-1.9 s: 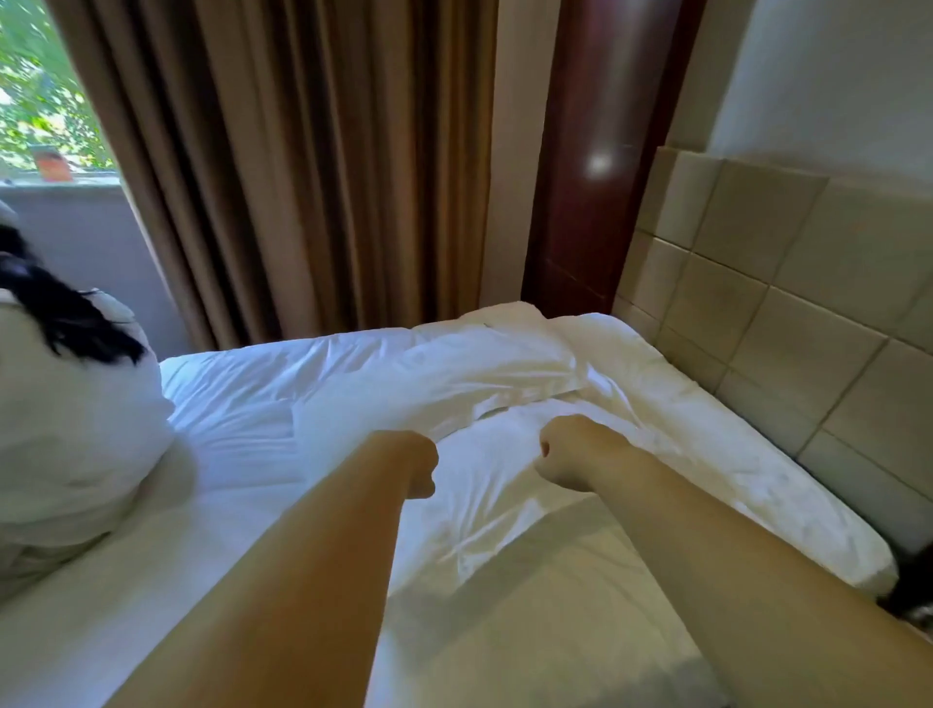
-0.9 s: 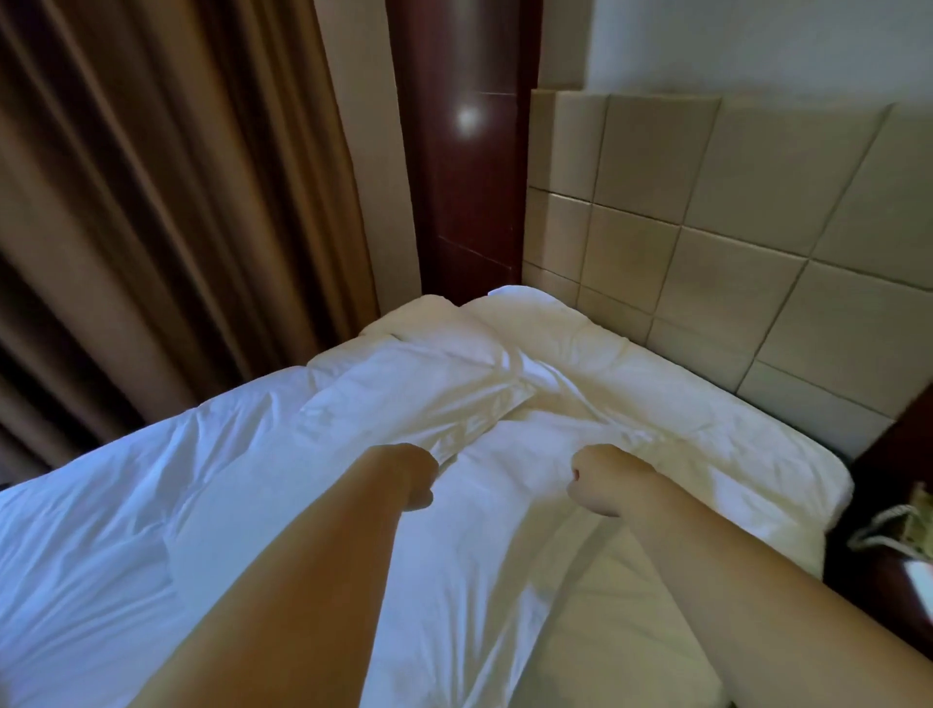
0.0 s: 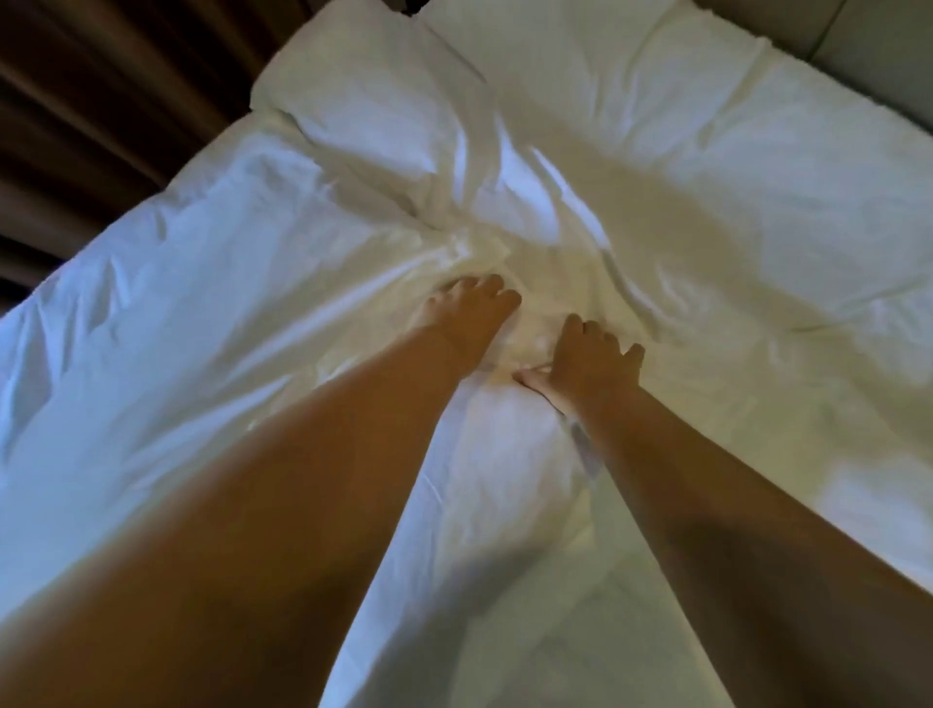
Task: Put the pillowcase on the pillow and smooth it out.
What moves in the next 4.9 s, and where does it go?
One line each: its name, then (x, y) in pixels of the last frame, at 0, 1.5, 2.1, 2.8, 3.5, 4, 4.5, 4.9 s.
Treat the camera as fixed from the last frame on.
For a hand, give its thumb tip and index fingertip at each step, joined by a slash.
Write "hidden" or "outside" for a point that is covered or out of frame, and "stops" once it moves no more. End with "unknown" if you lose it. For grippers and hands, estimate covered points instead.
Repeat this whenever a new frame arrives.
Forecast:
white pillow with flanged edge: (510, 460) outside hidden hidden outside outside outside hidden
left hand: (480, 347)/(514, 293) outside unknown
right hand: (516, 373)/(577, 331) outside unknown

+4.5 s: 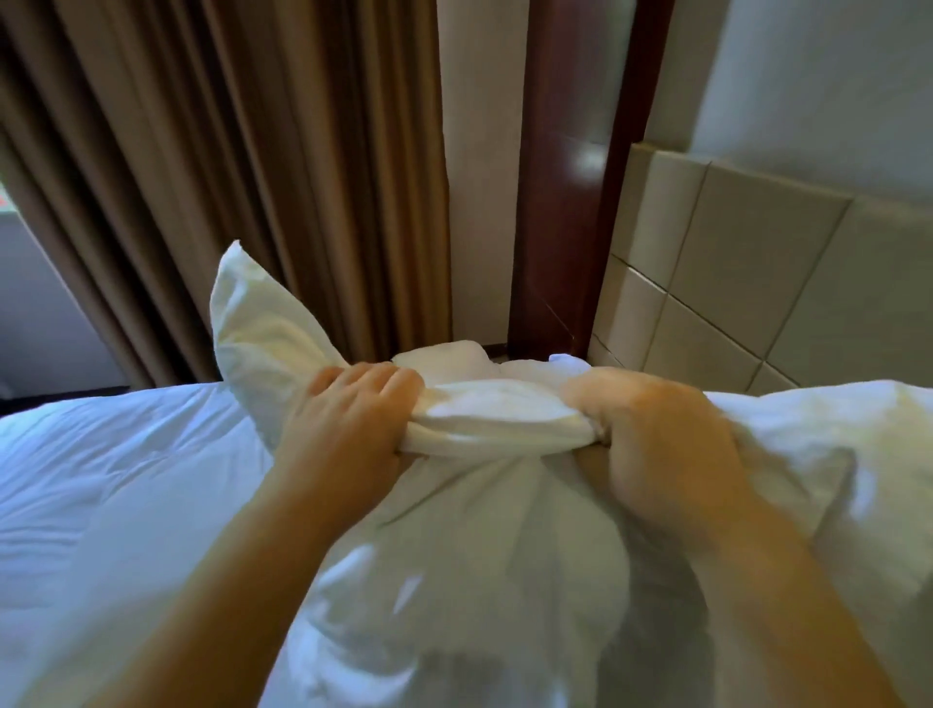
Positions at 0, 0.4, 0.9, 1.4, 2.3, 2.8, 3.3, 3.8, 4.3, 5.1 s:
white pillow with flanged edge: (503, 577) (660, 469) hidden hidden (606, 307) (639, 325) (638, 320) stops
left hand: (416, 450)/(411, 405) (618, 288)/(633, 276) unknown
right hand: (563, 434)/(600, 443) (808, 324)/(885, 322) unknown

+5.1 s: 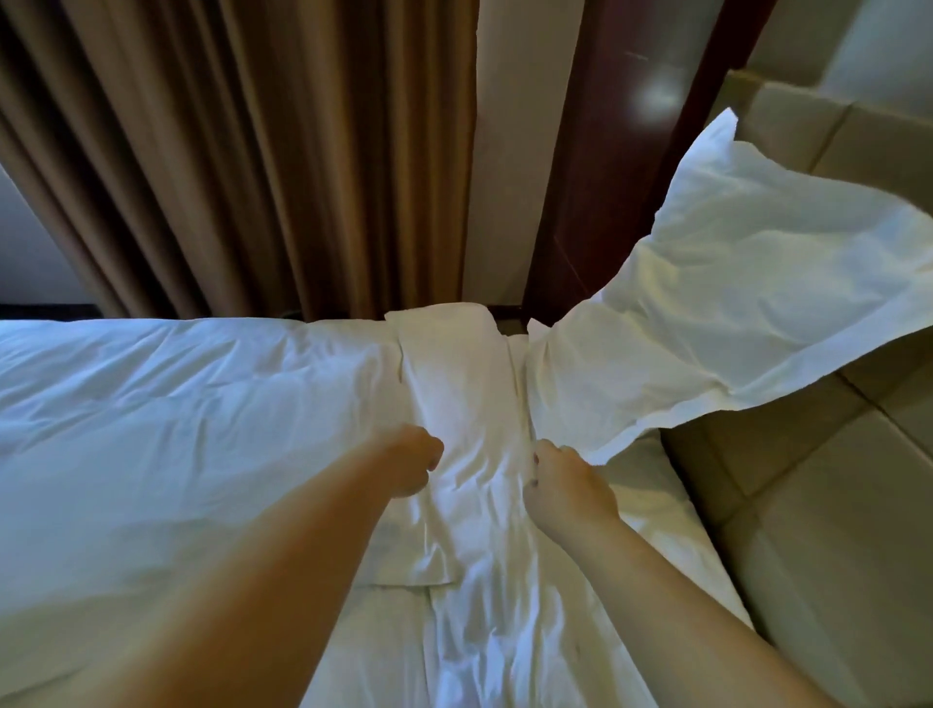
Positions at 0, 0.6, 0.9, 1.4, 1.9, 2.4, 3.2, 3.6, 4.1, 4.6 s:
plain white pillow: (182, 489) (182, 489) (182, 489) (247, 470) (254, 440) (785, 276) hidden hidden outside outside
left hand: (417, 460)/(432, 456) (377, 446)/(395, 443) (402, 451)/(420, 436) (378, 443)/(387, 447) (374, 371)/(379, 368) outside unknown
right hand: (543, 479)/(539, 467) (407, 481)/(413, 487) (393, 468)/(402, 484) (375, 468)/(379, 472) (385, 376)/(394, 398) unknown

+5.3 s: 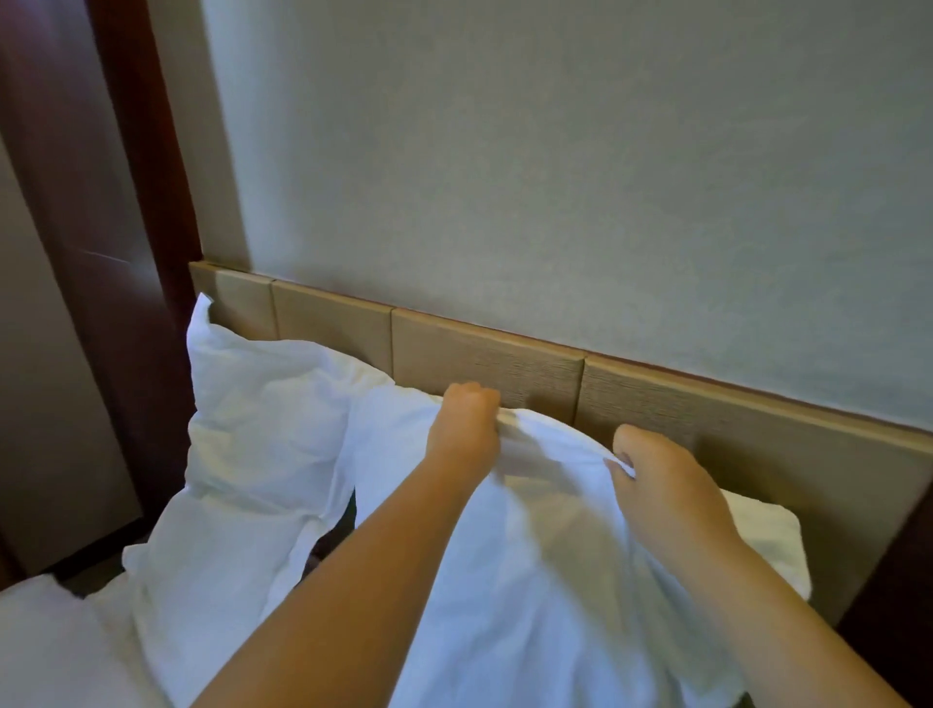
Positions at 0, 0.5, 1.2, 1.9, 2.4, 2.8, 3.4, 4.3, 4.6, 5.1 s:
white pillow with flanged edge: (248, 489) (248, 489) (248, 489) (248, 489) (244, 505) (217, 489) (207, 485) (312, 481) (312, 481) (285, 529)
plain white pillow: (532, 591) (414, 628) stops
left hand: (481, 416)/(488, 410) (498, 510)/(508, 488) (452, 470)/(455, 452) (224, 401)/(237, 389) (207, 418)/(242, 376) (161, 375)/(167, 353) (142, 329)/(139, 310) (176, 532)/(178, 512) (153, 656)/(139, 648) (181, 654)/(176, 681)
right hand: (622, 458)/(636, 476) (578, 534)/(572, 549) (514, 471)/(513, 476) (303, 383)/(310, 360) (257, 448)/(258, 442) (211, 403)/(212, 404) (178, 367)/(180, 372) (251, 505)/(238, 497) (221, 690)/(220, 659) (236, 661)/(246, 669)

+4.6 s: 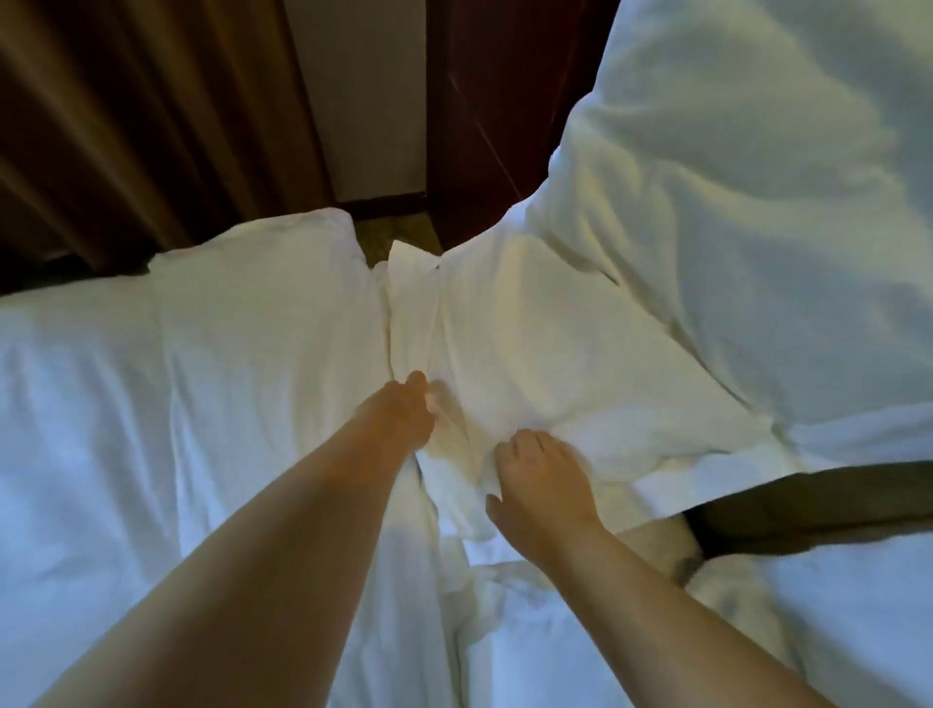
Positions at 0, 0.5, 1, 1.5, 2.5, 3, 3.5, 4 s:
white pillow with flanged edge: (663, 292) (621, 330) (652, 336) (691, 367) stops
plain white pillow: (802, 635) (802, 635) (802, 635) (802, 635) (802, 635) outside outside outside
left hand: (429, 410)/(417, 385) (453, 414)/(438, 430) (410, 479)/(406, 481) (513, 609)/(517, 593) (755, 707)/(747, 664) unknown
right hand: (502, 537)/(513, 497) (520, 493)/(521, 496) (498, 530)/(478, 502) (599, 677)/(586, 626) outside unknown

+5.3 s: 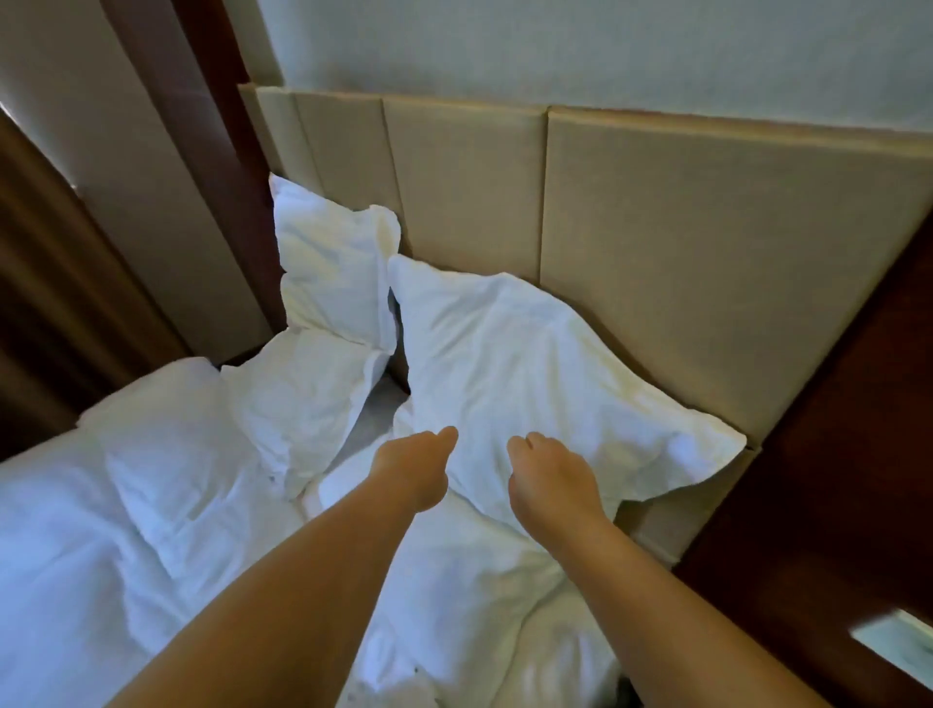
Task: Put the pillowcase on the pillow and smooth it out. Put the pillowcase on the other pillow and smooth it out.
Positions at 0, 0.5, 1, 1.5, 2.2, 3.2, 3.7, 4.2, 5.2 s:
plain white pillow: (503, 460) (503, 460) (478, 510) (476, 518) (462, 457) (439, 395) (426, 370) (435, 357) hidden
left hand: (433, 460)/(447, 441) (433, 697)/(432, 664) (432, 687)/(437, 663) (427, 707)/(441, 665) (405, 367)/(415, 348) (421, 294)/(435, 287) (412, 265)/(419, 265) (437, 252)/(441, 229) unknown
right hand: (530, 467)/(516, 459) outside (455, 678)/(453, 673) (445, 683)/(450, 681) (439, 364)/(438, 357) (425, 291)/(427, 292) (441, 265)/(424, 266) (478, 252)/(465, 250) unknown

